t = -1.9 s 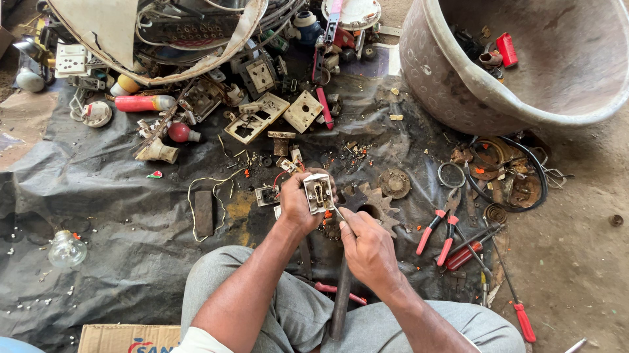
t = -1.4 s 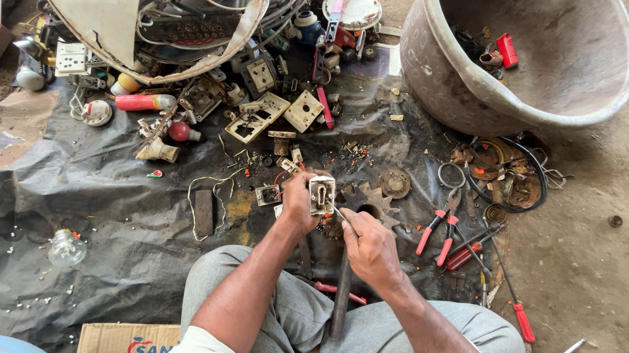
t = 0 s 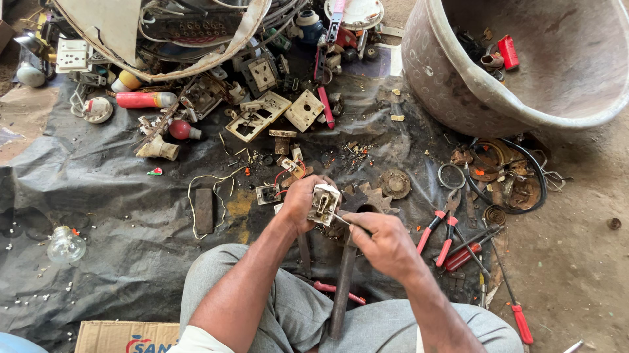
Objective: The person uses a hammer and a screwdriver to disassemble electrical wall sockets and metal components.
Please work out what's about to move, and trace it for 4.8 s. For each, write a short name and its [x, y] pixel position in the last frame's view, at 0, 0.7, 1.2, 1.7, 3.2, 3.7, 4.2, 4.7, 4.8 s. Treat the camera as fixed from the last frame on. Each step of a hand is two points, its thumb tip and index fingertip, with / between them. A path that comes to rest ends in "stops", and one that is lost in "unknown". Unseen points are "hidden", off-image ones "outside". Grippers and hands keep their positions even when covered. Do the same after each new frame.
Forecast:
green-handled screwdriver: [351, 226] [349, 223] [352, 227] [338, 222] [348, 224] [348, 224] [347, 226] [351, 225] [345, 219]
right hand: [352, 227]/[345, 216] [348, 228]/[343, 212] [347, 227]/[343, 212] [334, 239]/[331, 218] [343, 227]/[341, 211] [344, 226]/[341, 213] [344, 225]/[342, 214] [342, 221]/[347, 212] [346, 218]/[352, 220]

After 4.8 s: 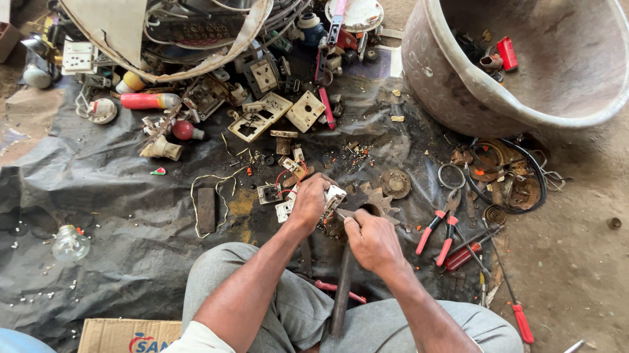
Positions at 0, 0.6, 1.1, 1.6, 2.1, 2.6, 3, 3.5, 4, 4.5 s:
right hand: [346, 218]/[353, 220] [345, 224]/[342, 216] [348, 222]/[349, 218] [348, 222]/[354, 221] [350, 221]/[355, 214] [348, 222]/[352, 213] [350, 222]/[356, 209] [345, 222]/[354, 212] [347, 220]/[354, 206] [350, 221]/[355, 206]

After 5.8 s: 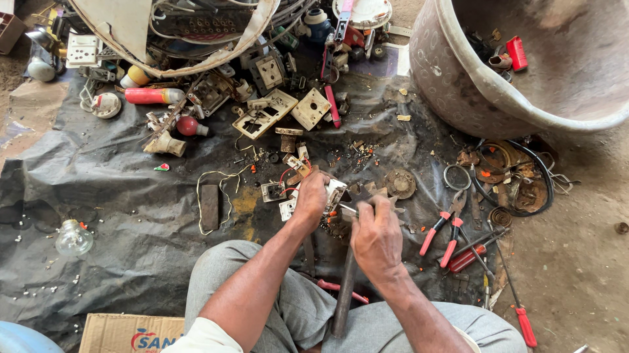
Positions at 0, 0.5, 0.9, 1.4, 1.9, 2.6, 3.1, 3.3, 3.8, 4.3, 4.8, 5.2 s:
white electrical switch housing: [334, 193] [333, 194] [336, 195] [355, 188] [358, 186] [352, 187] [360, 189] [361, 189] [363, 189] [402, 174] [385, 180] [334, 187]
green-handled screwdriver: [352, 211] [353, 206] [359, 211] [383, 199] [378, 199] [369, 204] [376, 205] [375, 204] [377, 203] [403, 201] [393, 168] [386, 146]
left hand: [324, 179]/[333, 185] [320, 175]/[333, 177] [326, 177]/[336, 179] [331, 167]/[345, 176] [345, 173]/[349, 186] [342, 173]/[343, 187] [341, 177]/[350, 179] [347, 178]/[351, 183] [348, 173]/[351, 185] [316, 159]/[323, 169] [320, 168]/[322, 163] [327, 163]/[335, 171]
right hand: [353, 219]/[362, 199] [362, 213]/[364, 199] [346, 209]/[350, 204] [366, 195]/[363, 193] [366, 197]/[366, 193] [356, 202]/[361, 197] [361, 199]/[367, 198] [360, 198]/[368, 200] [363, 199]/[367, 199] [406, 187]/[402, 183] [392, 187]/[392, 185] [376, 151]/[379, 150]

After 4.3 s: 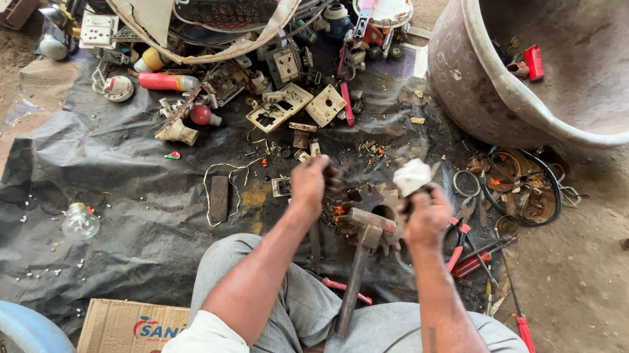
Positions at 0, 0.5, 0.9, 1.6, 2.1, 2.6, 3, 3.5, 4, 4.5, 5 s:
white electrical switch housing: [412, 176] [393, 181] [342, 186] [336, 174] [336, 166] [367, 195] [339, 188] stops
green-handled screwdriver: [411, 204] [402, 169] [395, 147] [379, 153] [363, 191] [382, 219] [375, 215] [359, 224] [356, 223] stops
left hand: [326, 157]/[332, 166] [329, 165]/[330, 160] [336, 161]/[344, 169] [315, 153]/[332, 162] [313, 149]/[330, 152] [351, 166]/[369, 177] [327, 159]/[352, 173] [326, 162]/[341, 172] [327, 164]/[344, 175] [325, 165]/[342, 171] [325, 173]/[342, 174]
right hand: [415, 190]/[411, 185] [400, 189]/[400, 187] [385, 152]/[388, 151] [378, 156]/[381, 149] [355, 191]/[359, 185] [358, 214]/[385, 186] [360, 219]/[367, 199] [355, 224]/[354, 209] [353, 227]/[350, 210] [351, 221]/[350, 204] [350, 225]/[349, 210]

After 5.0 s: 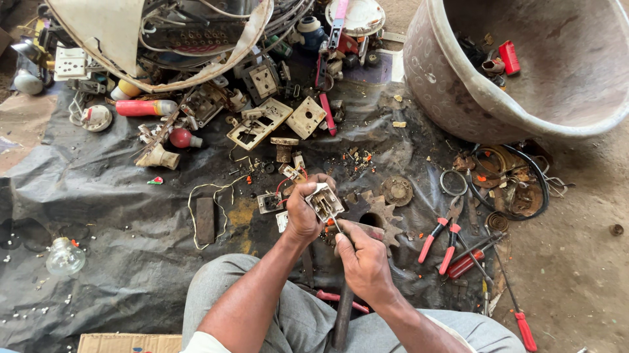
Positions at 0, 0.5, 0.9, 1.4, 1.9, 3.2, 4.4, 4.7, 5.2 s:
white electrical switch housing: [324, 202] [325, 212] [328, 214] [322, 199] [338, 205] [327, 206] [318, 200] stops
green-handled screwdriver: [342, 232] [355, 234] [359, 232] [355, 223] [347, 224] hidden [366, 218] [432, 206] [349, 234]
small looped metal contact: hidden hidden hidden hidden hidden [328, 208] [353, 200] [465, 183] [452, 183]
left hand: [312, 184]/[329, 183] [319, 189]/[338, 195] [324, 191]/[339, 202] [314, 180]/[324, 183] [330, 188]/[339, 201] [321, 174]/[336, 190] [307, 167]/[332, 185] [312, 168]/[336, 184] [305, 165]/[329, 183]
right hand: [340, 235]/[338, 219] [348, 238]/[341, 218] [354, 235]/[346, 218] [349, 225]/[351, 220] [338, 218]/[343, 209] [406, 195]/[407, 189] [363, 207]/[348, 205] [432, 189]/[424, 182] [347, 237]/[343, 219]

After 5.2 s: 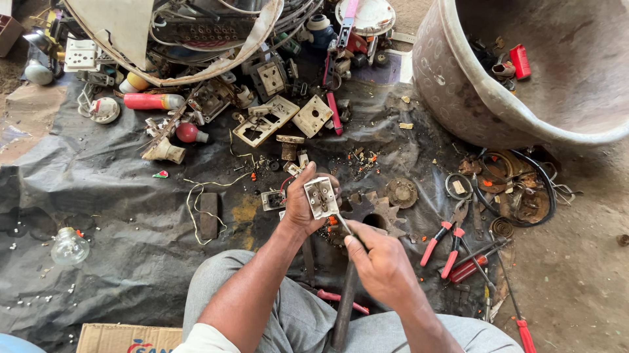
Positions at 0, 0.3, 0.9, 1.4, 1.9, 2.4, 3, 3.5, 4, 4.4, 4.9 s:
white electrical switch housing: [320, 197] [324, 198] [331, 202] [332, 201] [333, 199] [337, 202] [339, 203] [336, 198] [335, 194] [336, 194] [332, 191]
green-handled screwdriver: [352, 234] [346, 233] [345, 231] [348, 230] [348, 228] [354, 239] [358, 236] [339, 217] [346, 220] [348, 220] [346, 214]
left hand: [309, 163]/[333, 182] [314, 165]/[333, 182] [329, 179]/[339, 188] [332, 181]/[339, 190] [333, 186]/[337, 193] [336, 191]/[337, 194] [340, 191]/[340, 194] [334, 185]/[333, 189] [332, 183]/[332, 185] [333, 183]/[333, 186] [328, 179]/[329, 183]
right hand: [349, 237]/[346, 219] [342, 236]/[341, 220] [342, 233]/[340, 223] [346, 233]/[342, 223] [341, 228]/[338, 215] [341, 225]/[334, 224] [354, 221]/[348, 226] [344, 223]/[344, 221] [345, 225]/[348, 218] [344, 221]/[351, 217] [345, 220]/[354, 207]

